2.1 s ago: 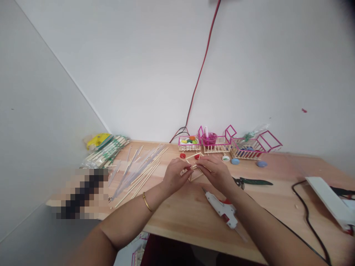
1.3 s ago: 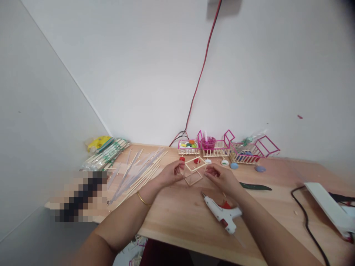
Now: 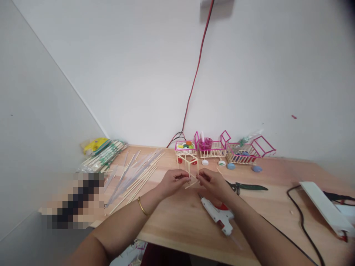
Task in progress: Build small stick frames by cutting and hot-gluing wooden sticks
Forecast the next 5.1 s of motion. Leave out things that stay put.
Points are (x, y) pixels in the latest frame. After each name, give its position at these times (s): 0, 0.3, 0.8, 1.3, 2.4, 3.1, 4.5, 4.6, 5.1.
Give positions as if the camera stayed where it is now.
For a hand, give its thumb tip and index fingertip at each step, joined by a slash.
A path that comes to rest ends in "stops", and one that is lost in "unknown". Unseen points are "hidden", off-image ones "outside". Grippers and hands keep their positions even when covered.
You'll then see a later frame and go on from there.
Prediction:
bare wooden stick box frame: (188, 169) (193, 163) (192, 166) (192, 167) (187, 177) (187, 177) (185, 171) stops
short wooden stick: hidden hidden hidden hidden (220, 167) (210, 171) (210, 171) (209, 171) (205, 170)
left hand: (190, 178)/(190, 179) (181, 169)/(178, 160) (188, 179)/(186, 175) (185, 175)/(182, 177) (175, 170)/(177, 171) (174, 169)/(176, 171) (170, 170)/(174, 165) (169, 168)/(173, 163) (176, 162)/(174, 165)
right hand: (199, 176)/(201, 182) (204, 170)/(204, 176) (203, 173)/(204, 179) (204, 175)/(206, 181) (221, 166)/(222, 170) (216, 173)/(214, 174) (210, 175)/(212, 178) (209, 176)/(210, 179) (208, 175)/(208, 177)

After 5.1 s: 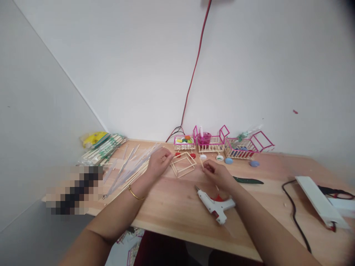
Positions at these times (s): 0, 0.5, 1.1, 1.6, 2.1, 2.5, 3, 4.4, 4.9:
bare wooden stick box frame: (183, 164) (188, 162) (189, 162) (181, 166) (188, 160) (199, 161) (200, 165) (198, 171) (189, 167)
short wooden stick: (202, 164) (208, 162) (210, 154) (204, 156) (203, 156) (204, 160) (202, 165) (203, 162) (205, 158)
left hand: (174, 155)/(172, 158) (188, 170)/(185, 170) (189, 157)/(186, 161) (185, 159)/(183, 165) (188, 159)/(188, 163) (199, 168)/(200, 168) (195, 166)/(197, 160) (198, 168)/(195, 160) (189, 162)/(187, 163)
right hand: (204, 169)/(205, 171) (208, 162)/(207, 162) (214, 158)/(211, 156) (211, 161)/(207, 159) (208, 161)/(206, 158) (207, 164)/(206, 158) (205, 167)/(202, 165) (206, 165)/(203, 163) (205, 163)/(204, 157)

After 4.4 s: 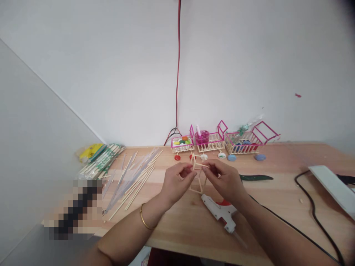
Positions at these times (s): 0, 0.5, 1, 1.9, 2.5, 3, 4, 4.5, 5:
bare wooden stick box frame: (197, 176) (188, 172) (190, 170) (186, 172) stops
short wooden stick: (202, 166) (203, 160) (201, 163) (202, 169) (202, 159) (188, 156) (190, 156) (190, 156) (191, 153)
left hand: (196, 173)/(193, 164) (187, 167)/(185, 168) (184, 175)/(184, 176) (172, 158)/(172, 170) (177, 154)/(176, 158) (178, 156)/(180, 162) (182, 155)/(177, 161) stops
right hand: (205, 168)/(202, 166) (203, 167)/(202, 159) (200, 173)/(197, 163) (208, 169)/(207, 171) (208, 159)/(204, 159) (197, 157)/(194, 156) (195, 156)/(192, 157) (196, 157)/(193, 157) (198, 156)/(197, 157)

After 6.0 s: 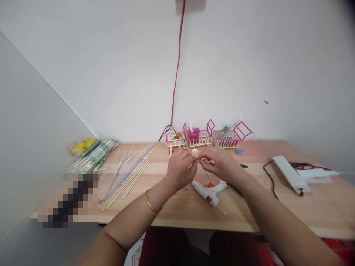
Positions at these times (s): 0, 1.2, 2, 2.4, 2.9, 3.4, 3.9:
dark green-handled cutters: (236, 181) (236, 181) (236, 181) (220, 171) (207, 168) (202, 170) (204, 173)
short wooden stick: (198, 159) (199, 173) (199, 173) (196, 167) (196, 164) (193, 168) hidden
left hand: (197, 161)/(197, 162) (200, 174)/(201, 174) (200, 175)/(203, 176) (198, 169)/(198, 169) (197, 166)/(197, 166) (199, 170)/(199, 171) (200, 171)/(201, 174)
right hand: (202, 160)/(199, 159) (239, 187)/(244, 187) (234, 187)/(235, 178) (232, 180)/(228, 165) (222, 181)/(214, 163) (213, 181)/(207, 162) (213, 179)/(207, 164)

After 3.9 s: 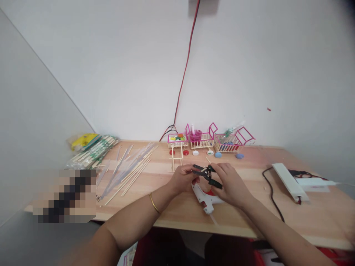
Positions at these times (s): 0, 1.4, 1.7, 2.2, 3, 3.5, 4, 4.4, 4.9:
dark green-handled cutters: (209, 175) (236, 179) (236, 179) (236, 179) (236, 179) (236, 179) (234, 177) (233, 176) (227, 174)
short wooden stick: hidden (197, 168) (199, 174) stops
short wooden stick: hidden (204, 161) (199, 167) (197, 169) (201, 170) (201, 169) (197, 168) (198, 167) (201, 170)
right hand: (213, 182)/(209, 167) (207, 169)/(211, 176) (202, 175)/(207, 183) (202, 181)/(203, 180) (202, 184)/(201, 184) (202, 185)/(200, 181) unknown

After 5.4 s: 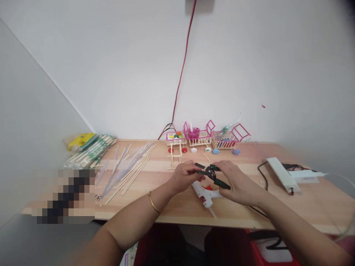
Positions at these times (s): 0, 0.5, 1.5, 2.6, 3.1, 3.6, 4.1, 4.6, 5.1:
dark green-handled cutters: (212, 174) (212, 175) (235, 175) stops
short wooden stick: (207, 157) (207, 157) (207, 157) (196, 163) (196, 165) stops
left hand: (205, 174)/(206, 175) (204, 176)/(207, 177) (202, 168)/(200, 170) (198, 165)/(196, 169) (199, 166)/(197, 169) (199, 167)/(198, 170) stops
right hand: (223, 186)/(211, 169) (219, 185)/(212, 173) (218, 163)/(218, 163) (199, 170)/(201, 175) (200, 174)/(200, 173) (200, 175)/(200, 174) (200, 175)/(200, 175) stops

